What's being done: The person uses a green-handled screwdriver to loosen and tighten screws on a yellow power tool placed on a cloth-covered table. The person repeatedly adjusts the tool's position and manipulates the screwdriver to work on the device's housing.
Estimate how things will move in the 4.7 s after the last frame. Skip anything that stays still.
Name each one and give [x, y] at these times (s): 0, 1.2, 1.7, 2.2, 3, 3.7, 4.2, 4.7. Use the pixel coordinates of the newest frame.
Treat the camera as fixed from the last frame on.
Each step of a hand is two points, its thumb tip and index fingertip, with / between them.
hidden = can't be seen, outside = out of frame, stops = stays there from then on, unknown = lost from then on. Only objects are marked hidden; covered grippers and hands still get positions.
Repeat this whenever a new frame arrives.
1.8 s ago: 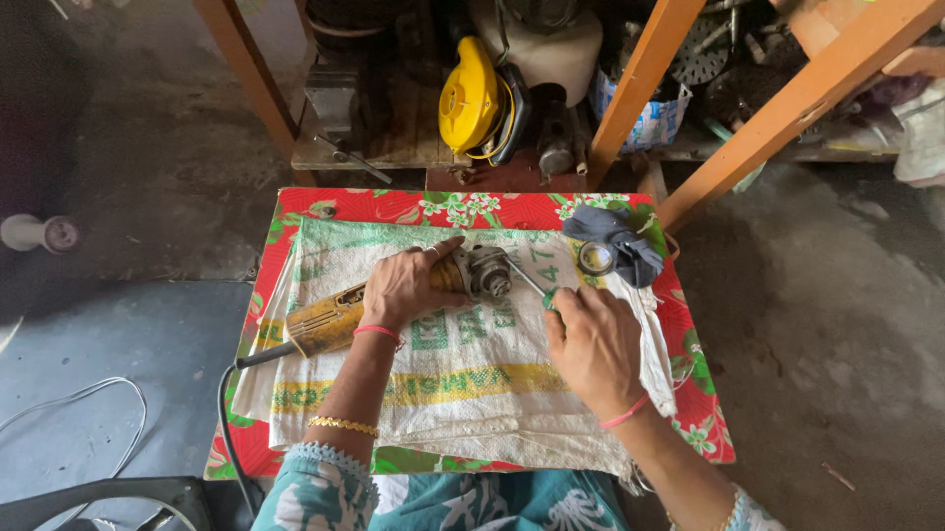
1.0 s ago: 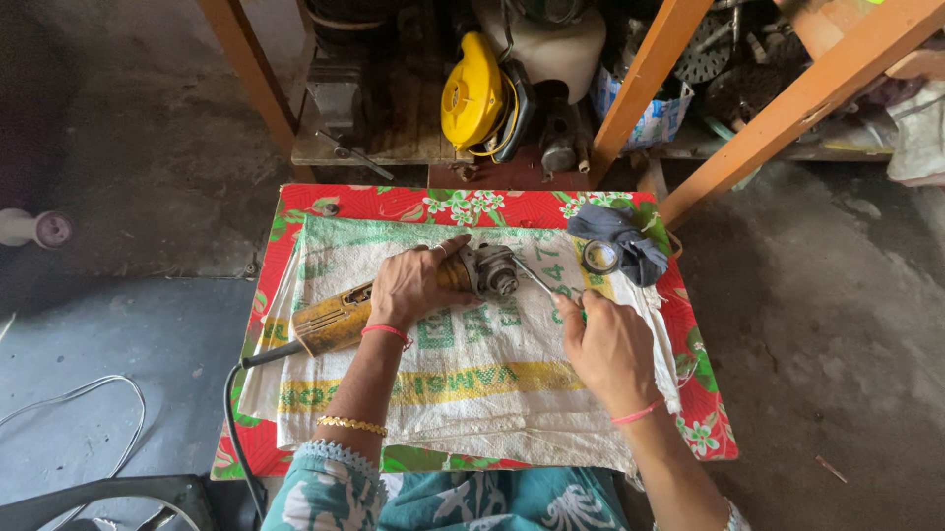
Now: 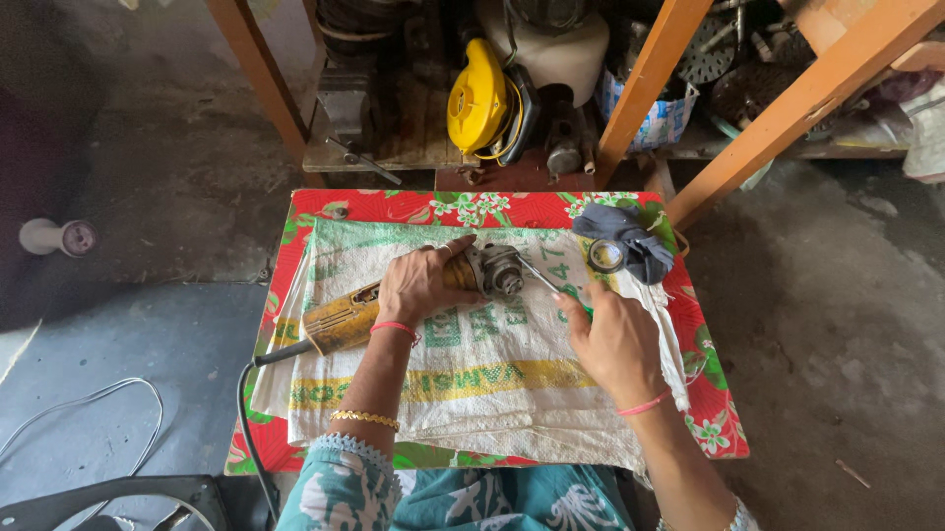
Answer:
green-handled screwdriver: [564, 296] [565, 295] [565, 294] [565, 295] [564, 298] [529, 323] [521, 332] [521, 332]
right hand: [561, 300]/[587, 296] [566, 306]/[581, 299] [569, 306]/[583, 301] [567, 309]/[584, 301] [564, 312]/[580, 299] [538, 291]/[548, 294] [517, 257]/[528, 268] [520, 260]/[530, 270]

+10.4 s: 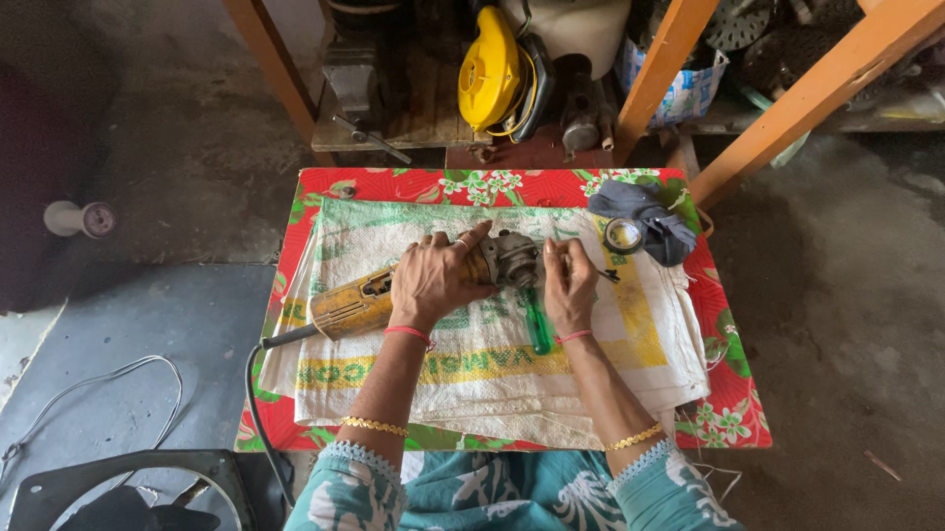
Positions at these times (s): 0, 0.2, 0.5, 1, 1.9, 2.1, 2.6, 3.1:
small dark screw: [542, 246] [542, 247] [541, 248] [565, 256] [611, 272] stops
small dark screw: hidden hidden hidden [537, 282] [543, 280] [574, 261] [600, 273] [600, 273]
right hand: [543, 236]/[548, 254] [534, 242]/[543, 255] [533, 244]/[544, 257] [576, 227]/[567, 244] [537, 276]/[532, 268] [567, 260]/[567, 253] [516, 255]/[524, 250] [505, 258]/[509, 250]

